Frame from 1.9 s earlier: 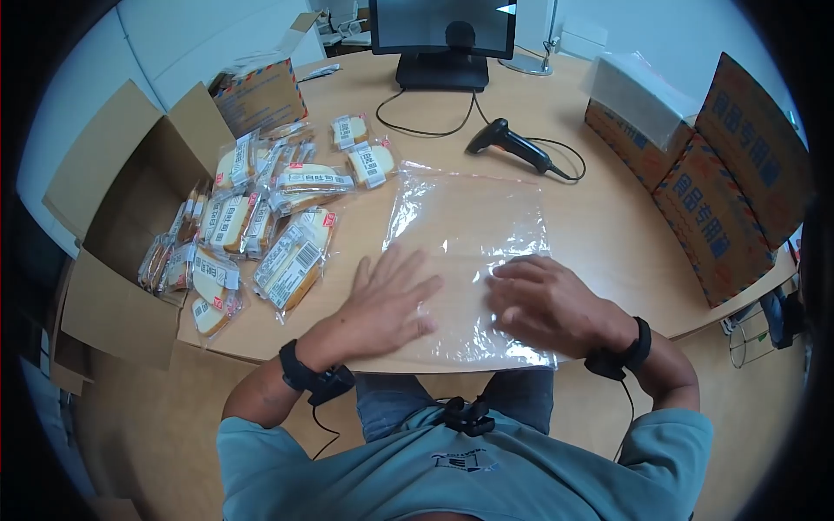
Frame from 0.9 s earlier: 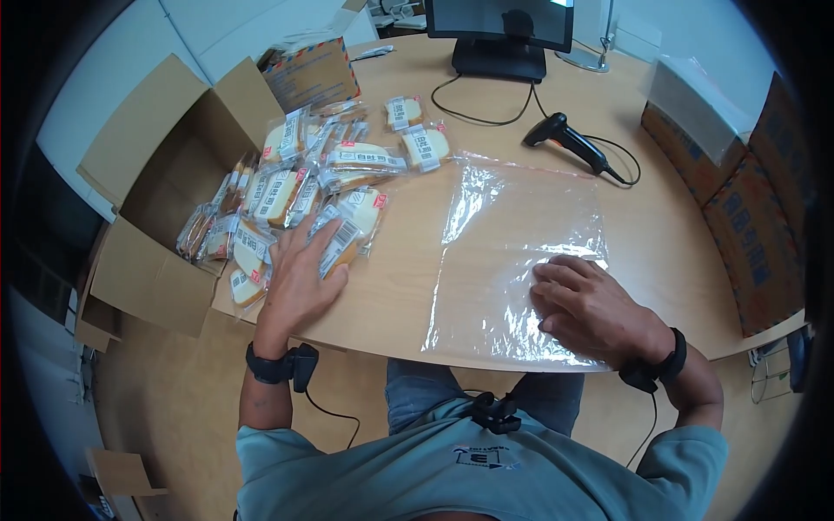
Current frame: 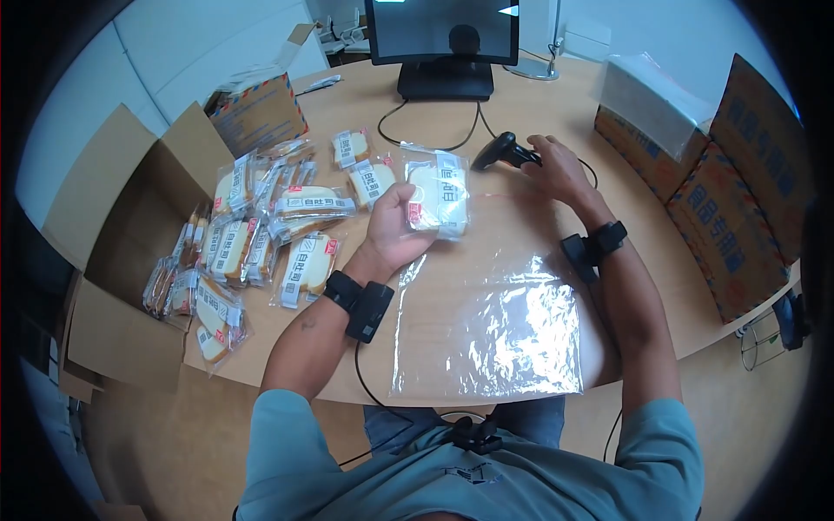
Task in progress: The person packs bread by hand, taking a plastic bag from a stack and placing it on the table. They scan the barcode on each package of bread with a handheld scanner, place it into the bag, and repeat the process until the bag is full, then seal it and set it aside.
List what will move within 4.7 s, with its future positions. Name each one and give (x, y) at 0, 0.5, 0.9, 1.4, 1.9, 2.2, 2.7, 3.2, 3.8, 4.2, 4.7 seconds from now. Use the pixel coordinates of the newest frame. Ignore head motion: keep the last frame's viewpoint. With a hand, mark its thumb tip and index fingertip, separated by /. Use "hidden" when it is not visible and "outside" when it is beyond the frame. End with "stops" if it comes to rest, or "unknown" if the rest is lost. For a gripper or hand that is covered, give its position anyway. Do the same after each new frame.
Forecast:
black handheld barcode scanner: (513, 152) (517, 124) (496, 130) (486, 147) (484, 149) (520, 144) (526, 153) hidden hidden hidden (530, 164)
wrapped white bread slice: (437, 195) (445, 182) (396, 182) (403, 190) (406, 191) (425, 165) (451, 193) (477, 194) (492, 151) (489, 151) (481, 138)
left hand: (414, 184)/(443, 171) (423, 181)/(438, 165) (394, 176)/(431, 184) (403, 179)/(439, 189) (406, 181)/(444, 191) (398, 159)/(416, 153) (430, 174)/(446, 175) (438, 167)/(452, 173) (423, 220)/(426, 211) (425, 218)/(425, 214) (432, 219)/(437, 210)
right hand: (529, 164)/(532, 144) (528, 142)/(536, 132) (492, 154)/(510, 130) (486, 166)/(507, 143) (485, 171)/(506, 151) (527, 161)/(534, 144) (528, 168)/(537, 153) (495, 166)/(490, 167) (518, 136)/(510, 141) (517, 135)/(508, 141) (519, 131)/(504, 132)

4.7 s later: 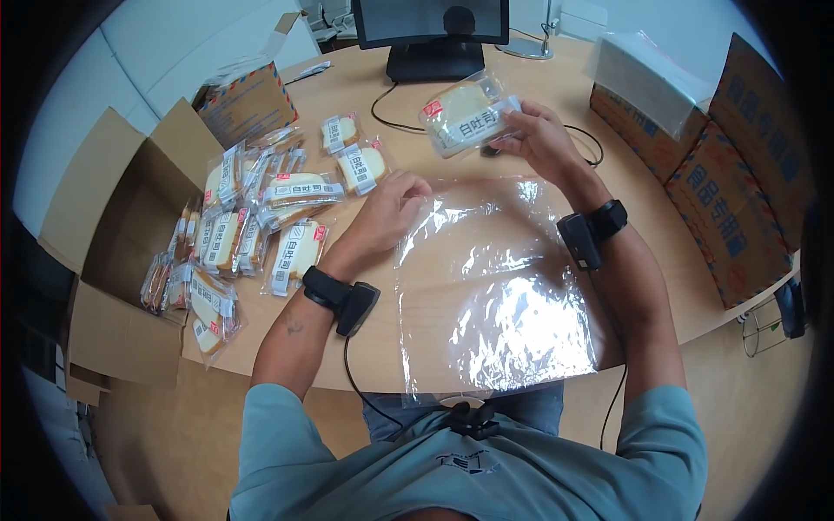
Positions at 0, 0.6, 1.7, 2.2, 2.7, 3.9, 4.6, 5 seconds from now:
clear plastic zip bag: (493, 283) (486, 290) (471, 285) (475, 277) stops
black handheld barcode scanner: (511, 146) (511, 146) (511, 146) (511, 146) (536, 136) (459, 121) (508, 129) (496, 141)
wrapped white bread slice: (467, 116) (457, 202) (420, 299) stops
wrapped white bread slice: (361, 165) (361, 165) (361, 165) (366, 158) (369, 153) (410, 163) (393, 150) (413, 145)
left hand: (420, 200)/(424, 192) (429, 194)/(430, 184) (412, 184)/(410, 176) (373, 149)/(370, 141) (391, 163)/(361, 139) (371, 149)/(419, 144) (367, 137)/(400, 132) (440, 167)/(389, 117)
right hand: (506, 108)/(492, 110) (475, 171)/(466, 170) (421, 203)/(425, 222) (507, 117)/(508, 113) (527, 145)/(537, 132) (469, 150)/(489, 126) (519, 141)/(527, 128) (496, 118)/(510, 99)

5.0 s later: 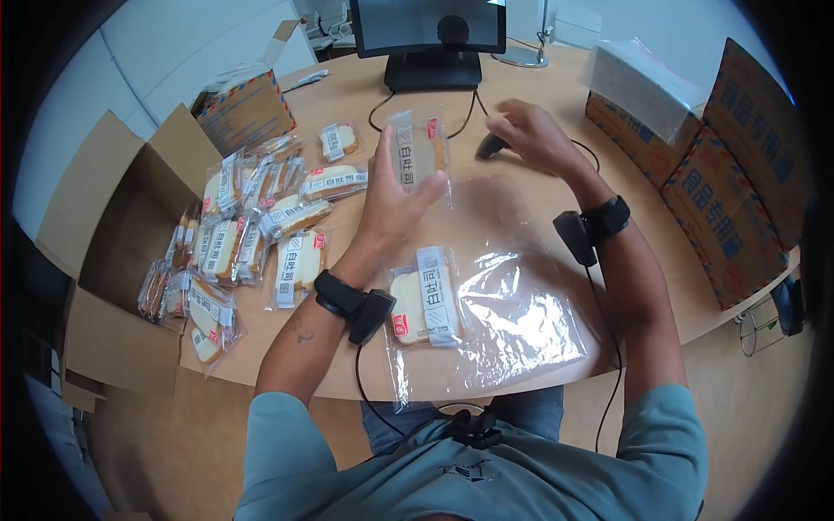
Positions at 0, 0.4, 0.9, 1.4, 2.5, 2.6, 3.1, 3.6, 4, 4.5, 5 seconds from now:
clear plastic zip bag: (477, 285) (477, 285) (478, 286) (480, 291) (467, 301) (467, 301) (471, 295) stops
black handheld barcode scanner: (503, 143) (503, 143) (503, 143) (503, 143) (503, 143) (503, 143) (509, 138) (513, 136) (501, 102) (492, 115) (477, 135)
wrapped white bread slice: (417, 154) (454, 129) (437, 136) (483, 182) (512, 279) stops
wrapped white bread slice: (335, 181) (335, 181) (335, 181) (335, 181) (335, 181) (335, 181) (347, 180) (352, 131) (409, 160) (429, 170) (372, 121)
left hand: (442, 175)/(390, 125) (427, 189)/(404, 154) (424, 204)/(418, 201) (424, 194)/(418, 194) (424, 200)/(419, 198) (425, 201)/(420, 199) (333, 199)/(333, 185) (336, 145)/(348, 145) (396, 165)/(407, 149) (422, 182)/(427, 158) (374, 142)/(369, 115)
right hand: (496, 126)/(509, 108) (486, 110)/(484, 113) (470, 118)/(464, 110) (493, 146)/(486, 151) (467, 204)/(490, 211) (471, 203)/(492, 213) (521, 131)/(525, 130) (514, 150)/(527, 141) (499, 124)/(516, 106) (494, 135)/(512, 119) (489, 148)/(494, 136)

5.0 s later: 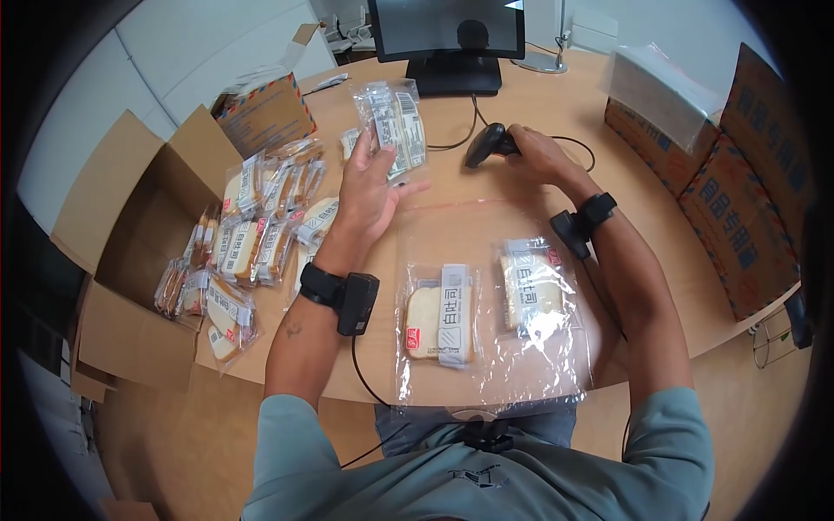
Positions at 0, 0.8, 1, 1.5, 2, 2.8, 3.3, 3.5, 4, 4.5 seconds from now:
black handheld barcode scanner: (498, 142) (532, 161) (532, 161) (532, 161) (532, 161) (532, 161) (502, 147) (502, 146) (510, 110) (496, 125)
wrapped white bread slice: (394, 128) (476, 134) (465, 153) (465, 191) (448, 243) (431, 260) stops
wrapped white bread slice: (318, 220) (318, 220) (318, 220) (318, 220) (318, 220) (318, 220) (333, 207) (337, 166) (424, 170) (433, 172)
left hand: (395, 148)/(390, 121) (409, 199)/(413, 171) (421, 214)/(426, 206) (417, 205)/(421, 201) (414, 202)/(415, 201) (405, 212)/(400, 195) (349, 220)/(336, 198) (349, 183)/(336, 166) (411, 169)/(426, 146) (419, 170)/(437, 149)
right hand: (510, 155)/(514, 143) (499, 116)/(495, 115) (486, 128)/(480, 127) (476, 156)/(469, 155) (442, 197)/(435, 197) (441, 182)/(434, 186) (527, 149)/(525, 136) (517, 160)/(521, 151) (512, 135)/(535, 125) (501, 146)/(518, 129)

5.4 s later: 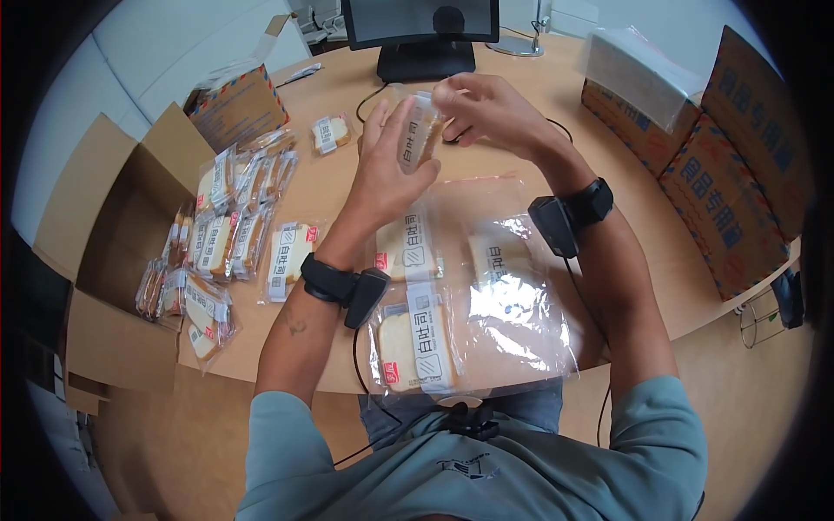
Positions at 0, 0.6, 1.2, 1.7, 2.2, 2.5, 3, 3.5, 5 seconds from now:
clear plastic zip bag: (467, 284) (463, 288) (469, 283) (468, 285) (469, 290) (469, 289) (463, 290) (463, 287) (694, 291)
wrapped white bread slice: (413, 345) (413, 345) (413, 345) (413, 345) (413, 345) (413, 345) (413, 345) (413, 345) (674, 454)
wrapped white bread slice: (503, 264) (503, 264) (503, 264) (503, 264) (503, 264) (503, 264) (503, 264) (503, 264) (701, 336)
wrapped white bread slice: (404, 245) (404, 245) (404, 245) (404, 245) (404, 245) (404, 245) (404, 245) (404, 245) (626, 187)
wrapped white bread slice: (416, 130) (435, 140) (479, 181) (487, 226) (490, 234) (490, 234) (490, 234) (490, 234) (726, 181)
left hand: (436, 163)/(407, 99) (418, 196)/(416, 187) (419, 200)/(419, 197) (417, 199)/(413, 198) (405, 192)/(394, 196) (397, 191)/(389, 197) (381, 201)/(356, 187) (375, 210)/(365, 214) outside
right hand: (442, 96)/(439, 101) (465, 108)/(457, 103) (491, 145)/(483, 146) (490, 176)/(489, 180) (482, 166)/(478, 170) (481, 180)/(490, 184) (509, 178)/(532, 196) (509, 195)/(521, 201) (773, 112)/(769, 118)

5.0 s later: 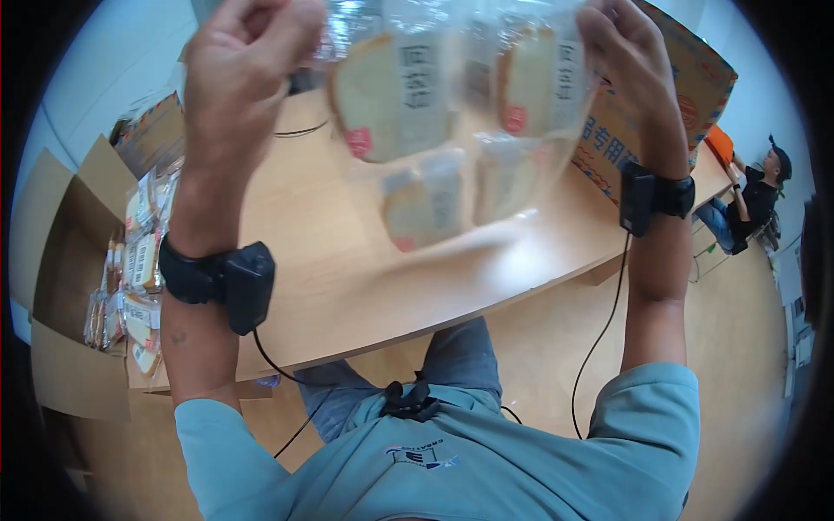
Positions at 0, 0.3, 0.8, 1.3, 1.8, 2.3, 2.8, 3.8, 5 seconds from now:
clear plastic zip bag: (459, 130) (543, 188) (515, 195) (511, 192) (507, 184) stops
wrapped white bread slice: (422, 206) (535, 256) (514, 229) (510, 218) stops
wrapped white bread slice: (512, 180) (585, 232) (559, 216) (557, 207) stops
wrapped white bread slice: (394, 91) (502, 157) (473, 168) (471, 160) stops
wrapped white bread slice: (540, 78) (578, 146) (524, 157) stops
clear plastic zip bag: hidden hidden hidden hidden hidden (508, 36) (494, 15) (322, 250) (318, 254)
left hand: (299, 7)/(300, 5) (460, 96)/(457, 101) (436, 129)/(426, 122) (492, 174)/(485, 152) (462, 161)/(457, 133) (291, 243)/(287, 223) (287, 251)/(283, 229) (309, 303)/(305, 263) (237, 251)/(212, 234)
right hand: (592, 12)/(593, 21) (580, 96)/(583, 101) (523, 131)/(524, 128) (518, 142)/(511, 132) (519, 64)/(522, 62) (523, 32)/(532, 33) (522, 3)/(529, 10) (343, 254)/(332, 239) (360, 121)/(367, 109)

